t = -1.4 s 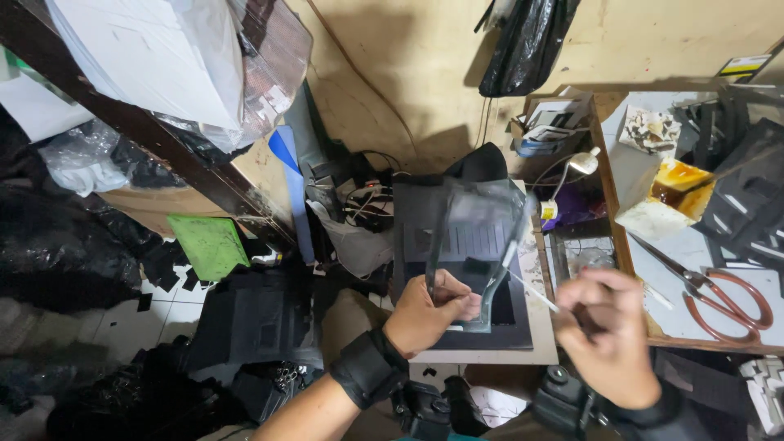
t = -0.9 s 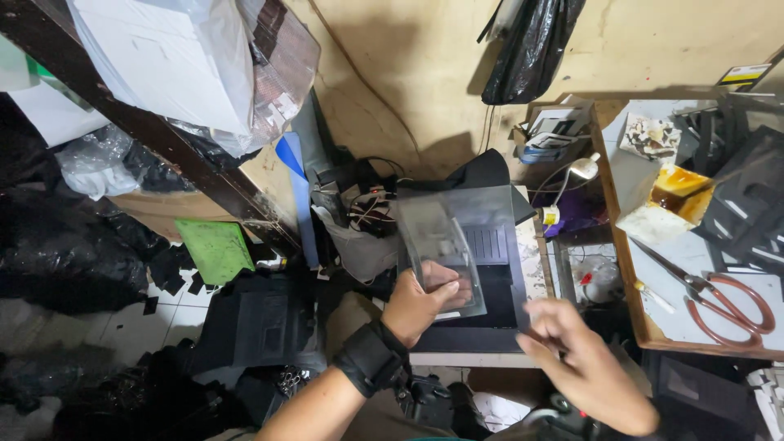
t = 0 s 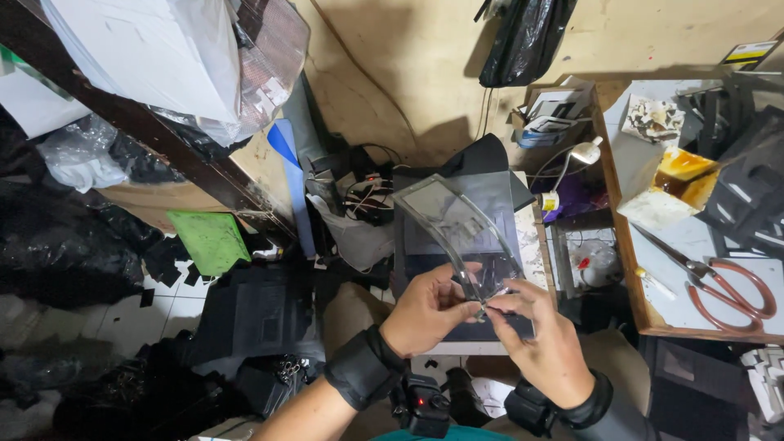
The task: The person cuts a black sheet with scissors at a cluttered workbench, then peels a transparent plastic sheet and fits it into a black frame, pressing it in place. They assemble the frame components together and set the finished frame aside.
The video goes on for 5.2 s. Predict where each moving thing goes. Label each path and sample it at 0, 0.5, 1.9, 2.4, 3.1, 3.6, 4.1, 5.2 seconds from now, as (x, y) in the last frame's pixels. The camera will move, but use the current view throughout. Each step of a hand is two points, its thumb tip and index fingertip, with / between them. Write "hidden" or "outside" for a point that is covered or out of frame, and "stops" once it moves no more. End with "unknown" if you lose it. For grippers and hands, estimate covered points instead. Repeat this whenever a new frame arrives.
black frame with clear plastic window: (458, 239) (452, 231) (471, 271) (511, 315) (557, 292) (509, 329) (477, 325) (484, 321)
left hand: (479, 307)/(484, 270) (478, 307)/(481, 266) (471, 298)/(465, 282) (434, 293)/(411, 250) (407, 286)/(403, 281) (437, 298)/(436, 298) (423, 318)/(419, 317) (426, 305)/(422, 317)
right hand: (494, 321)/(507, 292) (493, 316)/(497, 306) (510, 346)/(524, 309) (558, 322)/(579, 278) (597, 315)/(624, 270) (558, 343)/(575, 298) (531, 326)/(560, 292) (544, 313)/(560, 288)

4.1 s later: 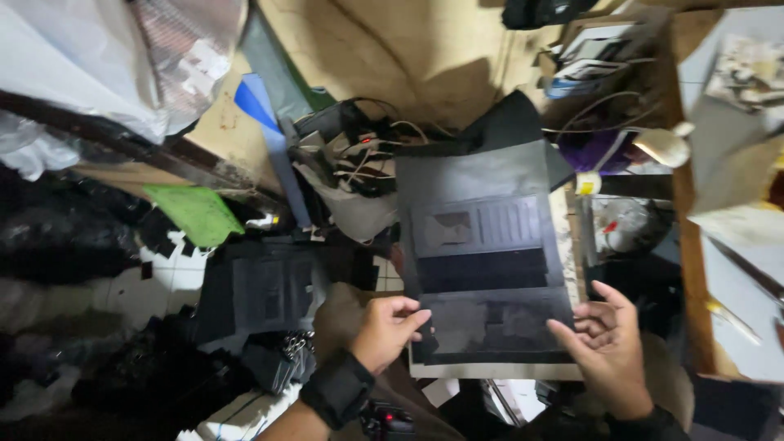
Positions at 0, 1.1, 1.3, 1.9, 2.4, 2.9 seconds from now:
right hand: (557, 327)/(595, 285) (571, 304)/(592, 274) (569, 305)/(589, 276) (561, 306)/(582, 279) stops

